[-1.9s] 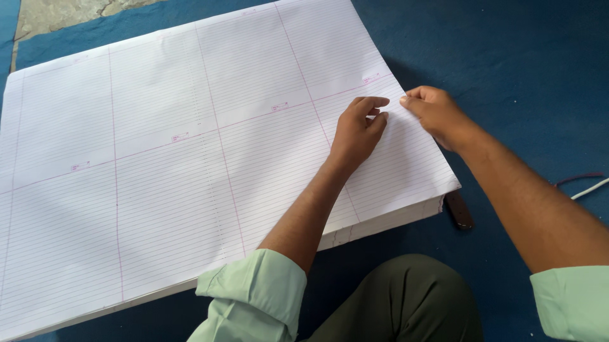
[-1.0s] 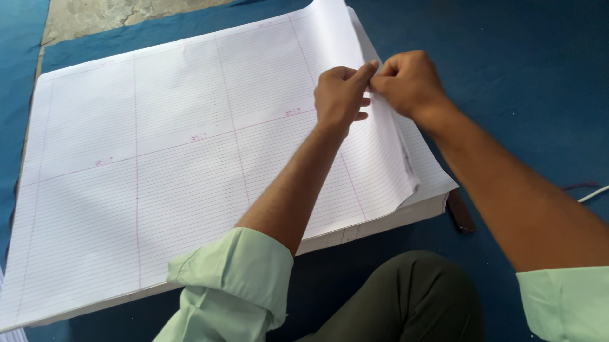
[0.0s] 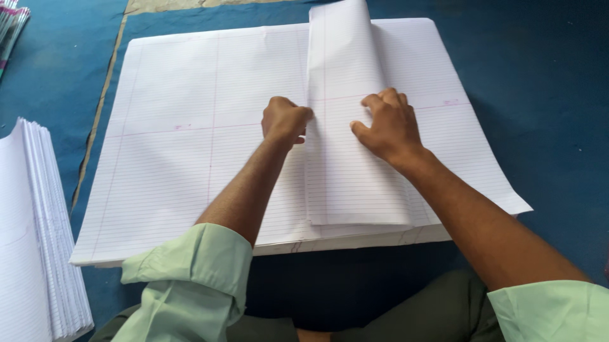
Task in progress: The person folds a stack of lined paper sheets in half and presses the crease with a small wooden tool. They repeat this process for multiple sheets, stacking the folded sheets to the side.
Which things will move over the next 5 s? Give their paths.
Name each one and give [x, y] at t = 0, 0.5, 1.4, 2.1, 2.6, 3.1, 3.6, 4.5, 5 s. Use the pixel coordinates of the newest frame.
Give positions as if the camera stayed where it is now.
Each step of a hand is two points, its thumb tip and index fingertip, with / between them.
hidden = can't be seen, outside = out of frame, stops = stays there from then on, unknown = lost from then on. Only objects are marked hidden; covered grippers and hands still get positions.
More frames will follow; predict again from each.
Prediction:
bunch of lined paper sheets: [338, 119] [313, 127] [260, 128] [236, 139] [235, 137] [234, 139] [232, 140] [237, 138] [228, 139]
left hand: [309, 114]/[304, 120] [261, 128]/[256, 133] [185, 135]/[177, 140] [144, 141]/[137, 147] [144, 142]/[135, 147] [140, 144]/[137, 146] [136, 145]/[137, 147] [130, 144]/[129, 131] [277, 145]/[258, 125]
right hand: [353, 127]/[368, 105] [331, 136]/[355, 100] [299, 139]/[319, 102] [284, 141]/[300, 103] [296, 120]/[303, 96] [301, 116]/[308, 91] [301, 117]/[312, 89] [301, 123]/[309, 95] [295, 126]/[303, 98]

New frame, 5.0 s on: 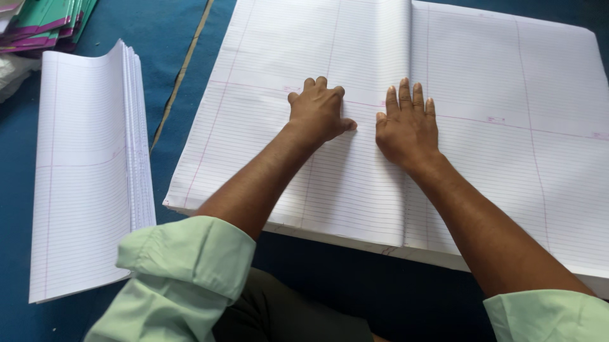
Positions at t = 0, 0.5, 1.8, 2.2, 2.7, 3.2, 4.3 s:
bunch of lined paper sheets: [304, 109] [296, 108] [279, 91] [275, 87] [273, 86] [274, 85] [279, 90]
flat dark wooden creasing tool: hidden hidden [579, 295] [579, 295] [579, 295] [578, 289] [466, 128]
left hand: [353, 128]/[338, 102] [342, 131]/[346, 96] [328, 130]/[342, 97] [320, 131]/[334, 96] [316, 130]/[328, 97] [315, 130]/[328, 97] [327, 130]/[346, 91]
right hand: [379, 113]/[393, 85] [365, 116]/[382, 90] [513, 150]/[516, 142] [580, 180]/[574, 174] [567, 231]/[580, 222] [563, 248]/[571, 249] [441, 131]/[441, 110]

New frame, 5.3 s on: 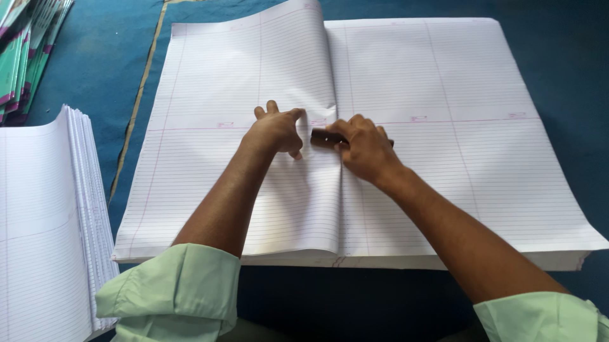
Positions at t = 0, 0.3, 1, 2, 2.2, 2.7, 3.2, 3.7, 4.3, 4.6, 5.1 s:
flat dark wooden creasing tool: [347, 140] [347, 119] [344, 70] [340, 31] [340, 30] [338, 34] [339, 57] [342, 87] [345, 130] [347, 153] [352, 200]
left hand: [296, 159]/[304, 110] [295, 161]/[303, 114] [300, 169]/[306, 121] [290, 173]/[303, 124] [289, 172]/[303, 124] [290, 173]/[303, 123] [295, 168]/[302, 118] [297, 160]/[293, 115] [297, 155]/[294, 112] stops
right hand: [337, 147]/[329, 129] [337, 124]/[331, 110] [332, 76]/[329, 58] [330, 34]/[334, 18] [330, 29]/[337, 14] [327, 36]/[331, 18] [325, 62]/[323, 45] [329, 93]/[326, 78] [337, 137]/[329, 121] [341, 159]/[329, 143] [347, 206]/[328, 192]

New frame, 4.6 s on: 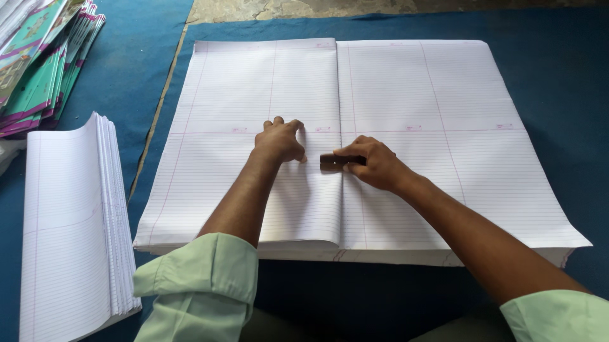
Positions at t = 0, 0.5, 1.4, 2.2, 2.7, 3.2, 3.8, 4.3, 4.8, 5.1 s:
bunch of lined paper sheets: [253, 135] [253, 132] [252, 133] [253, 132] [253, 133] [256, 136] [285, 137] [336, 137] [325, 138] [315, 141]
flat dark wooden creasing tool: [352, 163] [357, 207] [371, 197] [451, 155] [461, 159] stops
left hand: [303, 163]/[300, 125] [304, 160]/[299, 124] [302, 159]/[297, 123] [302, 159]/[297, 124] [304, 160]/[298, 127] [307, 160]/[293, 135] [248, 149]/[233, 137] [244, 150]/[243, 149] [254, 151]/[251, 154] [254, 149]/[251, 151]
right hand: [345, 169]/[335, 154] [351, 213]/[333, 199] [368, 197]/[351, 187] [450, 147]/[447, 140] [360, 138]/[368, 130] [332, 128]/[336, 139] [363, 121]/[360, 128] [416, 117]/[413, 125] [374, 108]/[393, 111] [354, 120]/[365, 116]

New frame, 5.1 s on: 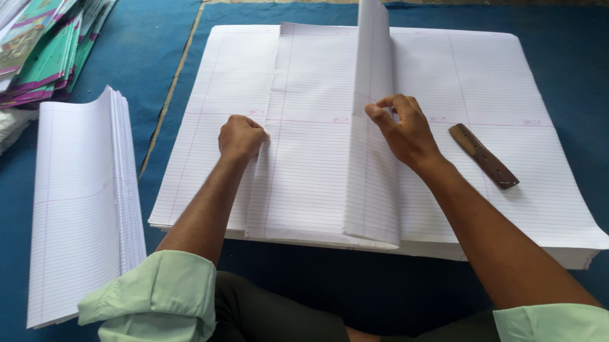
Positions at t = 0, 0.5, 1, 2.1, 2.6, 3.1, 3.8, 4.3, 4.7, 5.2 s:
bunch of lined paper sheets: [328, 131] [325, 133] [318, 132] [317, 129] stops
left hand: [266, 135]/[263, 137] [265, 133]/[265, 135] [275, 134]/[266, 136] [273, 139]/[268, 134] [271, 138]/[268, 135] [274, 133]/[266, 136] [267, 136]/[262, 135] [283, 132]/[282, 132] [312, 146]/[304, 122] [325, 161]/[307, 118]
right hand: [370, 111]/[381, 109] [349, 134]/[370, 104] [316, 134]/[338, 106] [330, 130]/[345, 101] [328, 132]/[342, 103] [326, 135]/[338, 106] unknown

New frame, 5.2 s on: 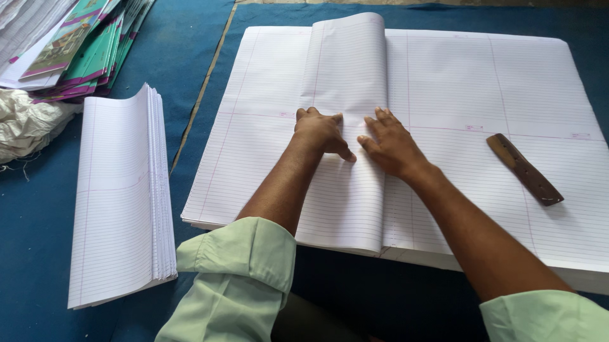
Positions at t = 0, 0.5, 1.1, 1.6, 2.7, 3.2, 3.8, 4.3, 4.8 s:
flat dark wooden creasing tool: [524, 169] [524, 169] [527, 167] [450, 142] [388, 140] [391, 111] [387, 89] [385, 67] [383, 47]
left hand: [354, 165]/[336, 121] [353, 161]/[338, 116] [352, 161]/[336, 117] [352, 162]/[336, 117] [353, 167]/[336, 117] [356, 170]/[338, 118] [356, 175]/[338, 122] [354, 181]/[336, 124] [352, 185]/[336, 126]
right hand: [357, 136]/[365, 115] [452, 134]/[454, 119] [505, 167]/[517, 156] [438, 149]/[439, 141] [386, 148]/[373, 129] [389, 122]/[377, 102] [385, 102]/[378, 84] [382, 82]/[378, 62] [381, 63]/[380, 42]

